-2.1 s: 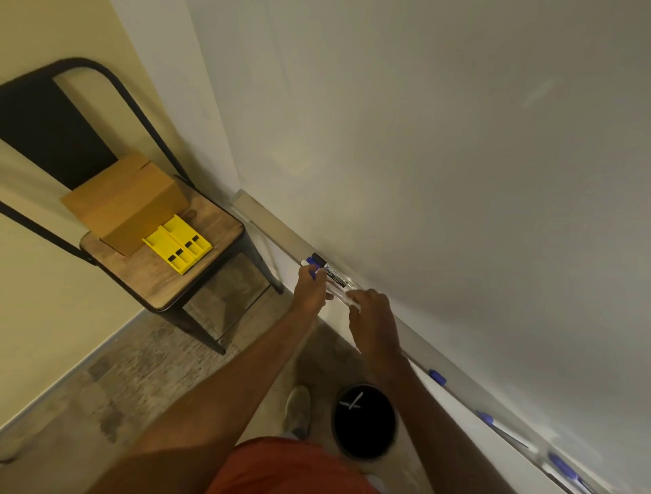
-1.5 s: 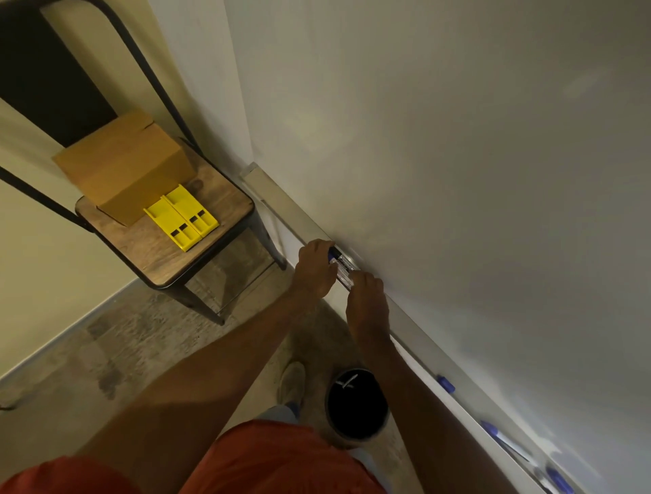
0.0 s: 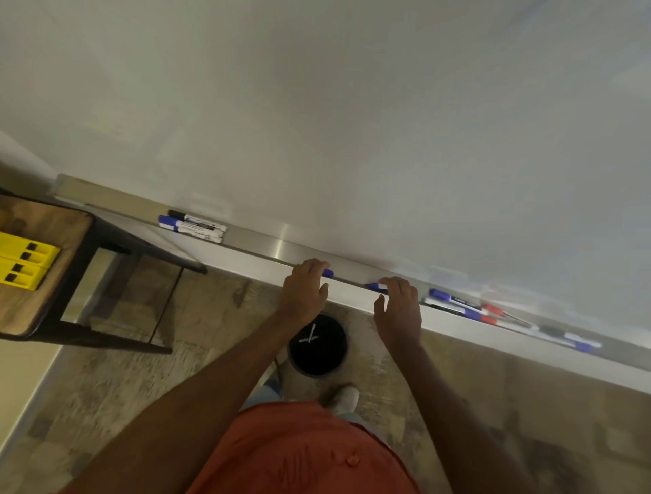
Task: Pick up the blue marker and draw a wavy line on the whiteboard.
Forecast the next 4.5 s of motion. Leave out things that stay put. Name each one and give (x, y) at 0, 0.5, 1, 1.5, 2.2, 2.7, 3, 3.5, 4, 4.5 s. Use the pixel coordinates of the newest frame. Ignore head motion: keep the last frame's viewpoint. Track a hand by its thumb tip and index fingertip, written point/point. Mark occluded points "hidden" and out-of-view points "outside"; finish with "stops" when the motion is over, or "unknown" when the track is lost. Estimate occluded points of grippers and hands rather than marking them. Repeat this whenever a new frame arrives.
blue marker with black label: (380, 287) (380, 287) (399, 295) (450, 309) outside hidden hidden hidden hidden hidden
blue marker cap: (327, 273) (330, 274) (332, 274) (368, 291) (616, 141) hidden hidden hidden hidden hidden
left hand: (325, 289)/(325, 268) (323, 280)/(329, 275) (326, 281)/(332, 276) (381, 293)/(386, 288) outside/(645, 195) unknown
right hand: (381, 302)/(380, 286) (403, 302)/(399, 290) (410, 302)/(407, 295) (460, 318)/(454, 316) outside unknown

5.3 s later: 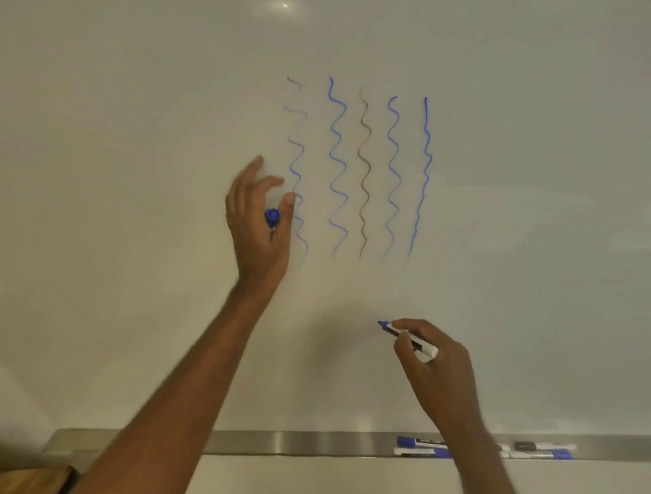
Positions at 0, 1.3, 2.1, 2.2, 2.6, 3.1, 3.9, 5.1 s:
blue marker with black label: (409, 339) (402, 433) (344, 458) (335, 457) (282, 440) (203, 444) (176, 441) (173, 437)
blue marker cap: (272, 217) (355, 402) hidden hidden hidden hidden hidden hidden
left hand: (287, 204)/(284, 193) (348, 385)/(369, 390) (303, 415)/(324, 421) (292, 419)/(311, 424) (241, 407)/(257, 410) (161, 428)/(175, 426) (136, 438)/(144, 438) (166, 453)/(160, 440)
right hand: (405, 341)/(394, 332) (405, 434)/(399, 422) (345, 459)/(340, 448) (333, 455)/(329, 448) (272, 432)/(273, 436) (185, 443)/(188, 441) (184, 440)/(184, 435) (214, 456)/(207, 449)

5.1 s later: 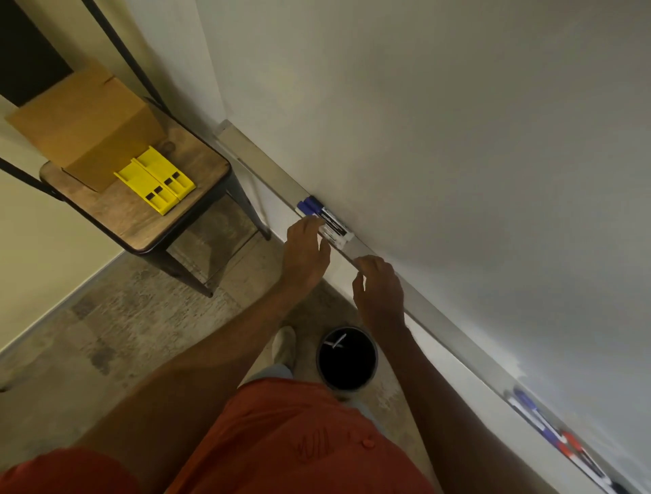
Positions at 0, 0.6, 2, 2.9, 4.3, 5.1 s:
blue whiteboard marker: (534, 422) (534, 422) (534, 422) (587, 458) outside hidden
left hand: (325, 241)/(323, 222) (427, 352)/(431, 334) (513, 424)/(523, 412) (569, 428)/(561, 424) outside unknown
right hand: (364, 278)/(359, 265) (453, 383)/(451, 369) (549, 456)/(544, 432) (583, 461)/(575, 451) outside unknown

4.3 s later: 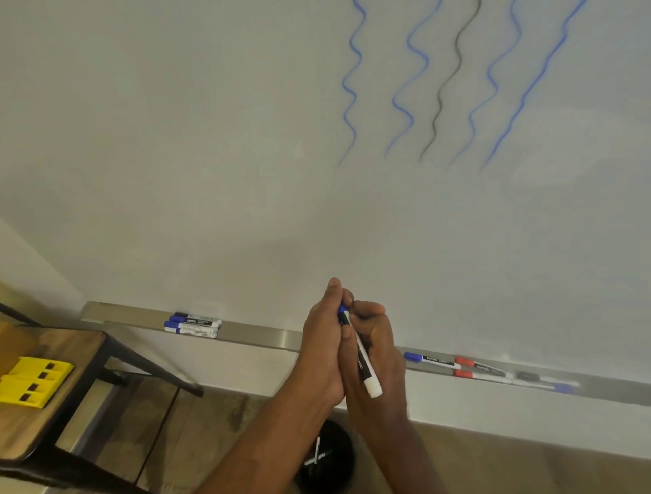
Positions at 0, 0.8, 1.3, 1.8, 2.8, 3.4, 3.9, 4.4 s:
blue whiteboard marker: (360, 352) (388, 184) outside (383, 36) (365, 206) (409, 299) (389, 388) (352, 398)
blue marker cap: hidden (251, 91) outside outside (284, 35) (316, 253) (371, 356) hidden
left hand: (338, 283)/(356, 307) (272, 43)/(302, 95) outside outside outside (348, 241)/(355, 250) (359, 335)/(395, 361) (345, 382)/(363, 388)
right hand: (345, 325)/(346, 311) (360, 128)/(366, 115) outside outside (343, 192)/(343, 174) (400, 315)/(398, 297) (435, 426)/(421, 400) (389, 455)/(391, 441)

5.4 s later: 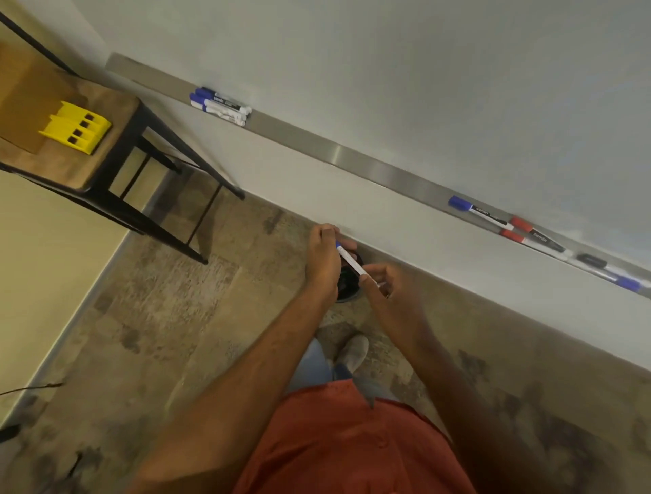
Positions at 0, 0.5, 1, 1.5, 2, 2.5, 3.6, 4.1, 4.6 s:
blue whiteboard marker: (357, 266) (346, 283) (332, 271) stops
blue whiteboard marker: (481, 213) (481, 213) (481, 213) (481, 213) (481, 213) (476, 212) (468, 119) (402, 77) hidden
left hand: (330, 233)/(341, 238) (325, 270)/(320, 267) (319, 260)/(319, 255) (385, 221)/(391, 213) (456, 207)/(461, 201) (453, 211)/(454, 205) (416, 33)/(459, 55) outside unknown
right hand: (362, 276)/(360, 273) (343, 274)/(341, 273) (344, 273)/(340, 273) (416, 232)/(414, 227) (491, 223)/(486, 209) (490, 220)/(484, 211) (448, 87)/(446, 77) (375, 12)/outside unknown

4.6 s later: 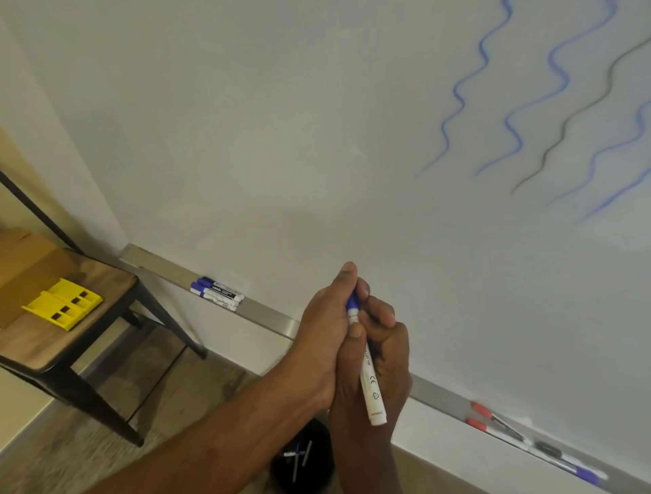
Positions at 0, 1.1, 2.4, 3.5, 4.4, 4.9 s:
blue whiteboard marker: hidden hidden outside (446, 136) (431, 294) (434, 404)
blue marker cap: hidden hidden outside outside (332, 195) (372, 313)

